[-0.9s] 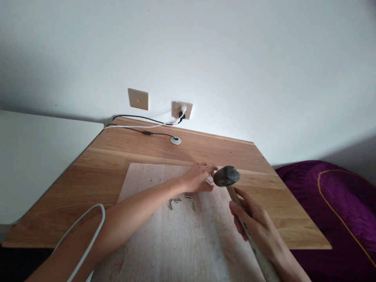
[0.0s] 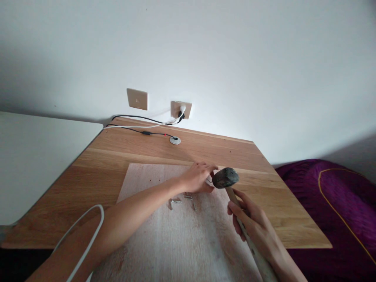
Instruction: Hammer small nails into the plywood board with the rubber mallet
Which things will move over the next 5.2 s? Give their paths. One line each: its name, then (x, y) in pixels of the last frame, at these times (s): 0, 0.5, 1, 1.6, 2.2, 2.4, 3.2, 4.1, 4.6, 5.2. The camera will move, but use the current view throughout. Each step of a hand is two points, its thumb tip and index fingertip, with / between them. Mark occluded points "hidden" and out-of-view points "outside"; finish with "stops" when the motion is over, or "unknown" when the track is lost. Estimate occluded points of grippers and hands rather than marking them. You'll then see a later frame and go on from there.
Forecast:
rubber mallet with wooden handle: (233, 198) (232, 197) (234, 197) (234, 203) stops
small metal nail: hidden hidden hidden hidden hidden hidden hidden (195, 185) (197, 181) (201, 174)
left hand: (212, 188)/(219, 171) (208, 183)/(219, 173) (208, 182)/(219, 172) (209, 183)/(219, 172) (210, 182)/(219, 175) (209, 182)/(217, 179) (209, 181)/(214, 181) (187, 188)/(194, 188) (190, 183)/(195, 186) (191, 176)/(201, 180)
right hand: (228, 199)/(225, 190) (228, 197)/(226, 189) (230, 198)/(226, 189) (229, 203)/(228, 200) stops

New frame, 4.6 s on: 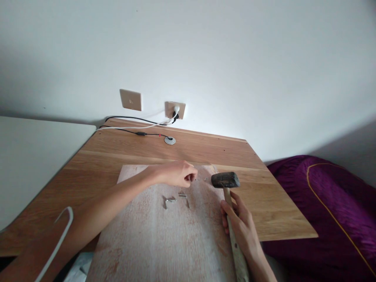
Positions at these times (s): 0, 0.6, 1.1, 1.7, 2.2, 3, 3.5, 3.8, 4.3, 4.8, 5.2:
small metal nail: (192, 180) (195, 173) (195, 175) (197, 177) stops
left hand: (184, 182)/(189, 185) (186, 175)/(195, 178) (194, 174)/(199, 176) (196, 176)/(202, 179) (196, 177)/(201, 180) (195, 178)/(202, 181) (195, 179)/(203, 182) (196, 179)/(203, 182) (195, 180)/(203, 180) (196, 182)/(196, 179) (195, 180)/(196, 180)

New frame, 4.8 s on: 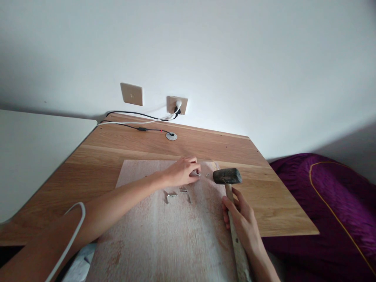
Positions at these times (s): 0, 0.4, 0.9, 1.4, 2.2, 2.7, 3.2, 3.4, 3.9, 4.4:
rubber mallet with wooden handle: (230, 196) (229, 196) (217, 193) (225, 195) (225, 192) (216, 189) (223, 188) (214, 189) (220, 203) (222, 205)
left hand: (198, 178)/(197, 176) (196, 176)/(197, 176) (196, 178)/(198, 173) (195, 175)/(198, 176) (200, 177)/(198, 176) (200, 185)/(201, 170) (196, 175)/(198, 177) (200, 187)/(202, 168) (190, 181)/(193, 181) (181, 189)/(187, 194)
right hand: (223, 195)/(223, 190) (223, 195)/(223, 191) (214, 196)/(213, 186) (221, 196)/(221, 187) (222, 193)/(221, 185) (213, 190)/(212, 182) (220, 188)/(218, 180) (211, 189)/(210, 180) (220, 206)/(216, 198) (217, 206)/(214, 200)

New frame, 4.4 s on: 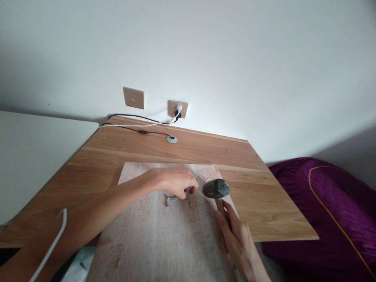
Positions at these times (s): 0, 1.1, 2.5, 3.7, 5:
rubber mallet with wooden handle: (222, 208) (222, 208) (213, 191) stops
small metal nail: (187, 195) (192, 175) stops
left hand: (181, 191)/(187, 197) (187, 179)/(188, 180) (188, 179)/(194, 175) (187, 178)/(194, 175) (188, 180)/(197, 173)
right hand: (217, 209)/(214, 203) (218, 210)/(214, 204) (210, 191)/(207, 183) stops

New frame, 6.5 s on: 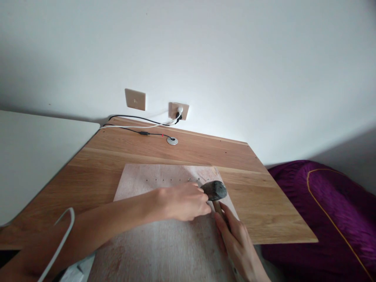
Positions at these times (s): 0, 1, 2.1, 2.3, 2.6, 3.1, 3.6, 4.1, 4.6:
rubber mallet with wooden handle: (219, 210) (218, 210) (218, 211) (218, 210) (218, 211) (209, 197) (204, 191) (200, 193) (196, 193)
small metal nail: hidden (178, 174) (183, 175) (186, 177) (184, 181) (182, 178) (180, 179) stops
left hand: (196, 209)/(195, 213) (172, 178)/(178, 178) (179, 178)/(180, 182) (182, 180)/(182, 183) (183, 182)/(184, 185) (179, 180)/(187, 174) (180, 180)/(187, 172) (181, 183)/(188, 170) (182, 188)/(189, 169)
right hand: (216, 213)/(211, 206) (217, 215)/(213, 206) (215, 215)/(211, 207) (215, 216)/(212, 207) (215, 214)/(210, 206) (206, 201)/(204, 190) (200, 195)/(200, 184) (194, 195)/(194, 186) (192, 194)/(191, 187)

